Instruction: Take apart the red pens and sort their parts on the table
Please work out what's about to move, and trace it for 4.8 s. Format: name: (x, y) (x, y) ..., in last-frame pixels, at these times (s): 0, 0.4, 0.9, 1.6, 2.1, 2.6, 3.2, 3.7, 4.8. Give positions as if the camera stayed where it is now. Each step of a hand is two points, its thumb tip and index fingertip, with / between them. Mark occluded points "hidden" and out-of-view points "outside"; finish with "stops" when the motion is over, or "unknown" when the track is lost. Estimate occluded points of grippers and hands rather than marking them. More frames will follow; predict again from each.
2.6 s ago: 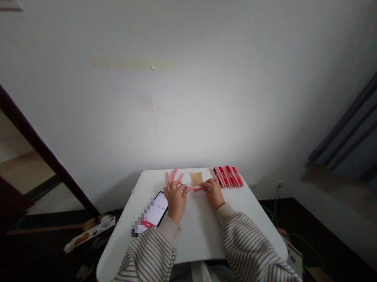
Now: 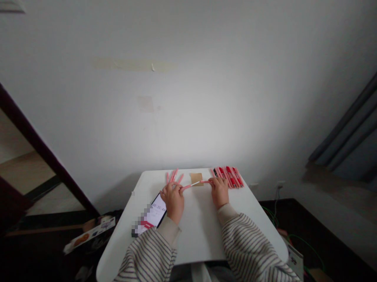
right hand: (210, 181)/(208, 181) (210, 182)/(207, 181) (205, 184)/(203, 184) (203, 185)/(201, 186) (204, 184)/(201, 185) (201, 188)/(202, 184) (201, 186)/(201, 187) (200, 188)/(201, 188) (198, 189)/(201, 187)

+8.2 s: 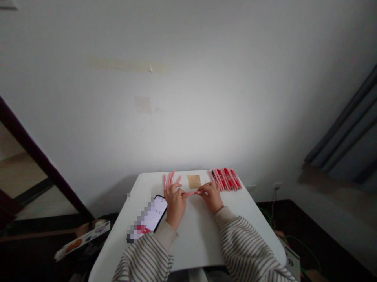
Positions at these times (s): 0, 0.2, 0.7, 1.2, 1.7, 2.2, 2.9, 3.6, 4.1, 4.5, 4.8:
pinkish-red pen: (193, 193) (193, 191) (193, 190) (198, 189) (210, 189) (210, 189) (211, 189) (212, 187) (208, 182) (206, 183) (208, 185)
brown square notepad: (194, 181) (194, 181) (194, 181) (194, 181) (194, 181) (194, 181) (194, 181) (194, 181) (194, 185) (191, 191) (192, 192)
left hand: (186, 192)/(185, 195) (187, 192)/(185, 193) (185, 191)/(184, 191) (191, 196)/(190, 195) (198, 207)/(195, 197) (196, 206)/(195, 197) (197, 206)/(195, 197) (196, 204)/(195, 195) (194, 199)/(195, 192) (190, 197)/(192, 195) (191, 197)/(192, 194)
right hand: (197, 191)/(197, 192) (198, 190)/(198, 190) (198, 190)/(199, 188) (209, 181)/(208, 183) (223, 178)/(220, 186) (221, 178)/(219, 186) (224, 176)/(217, 183) (223, 176)/(216, 180) (214, 178)/(211, 177) (205, 182)/(203, 187) (201, 186)/(200, 186)

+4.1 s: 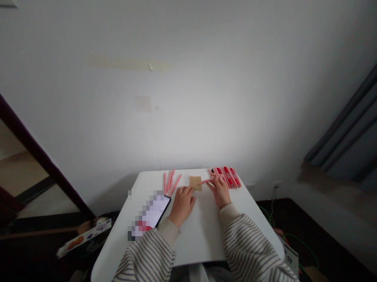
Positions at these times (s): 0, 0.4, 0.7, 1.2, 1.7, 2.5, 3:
brown square notepad: (195, 183) (193, 190) (193, 190) (196, 192) stops
right hand: (215, 176)/(213, 176) (206, 181)/(204, 185) (202, 185)/(202, 185) (203, 187)/(201, 190) (202, 188)/(200, 191) (203, 187)/(203, 190) (204, 186)/(203, 188)

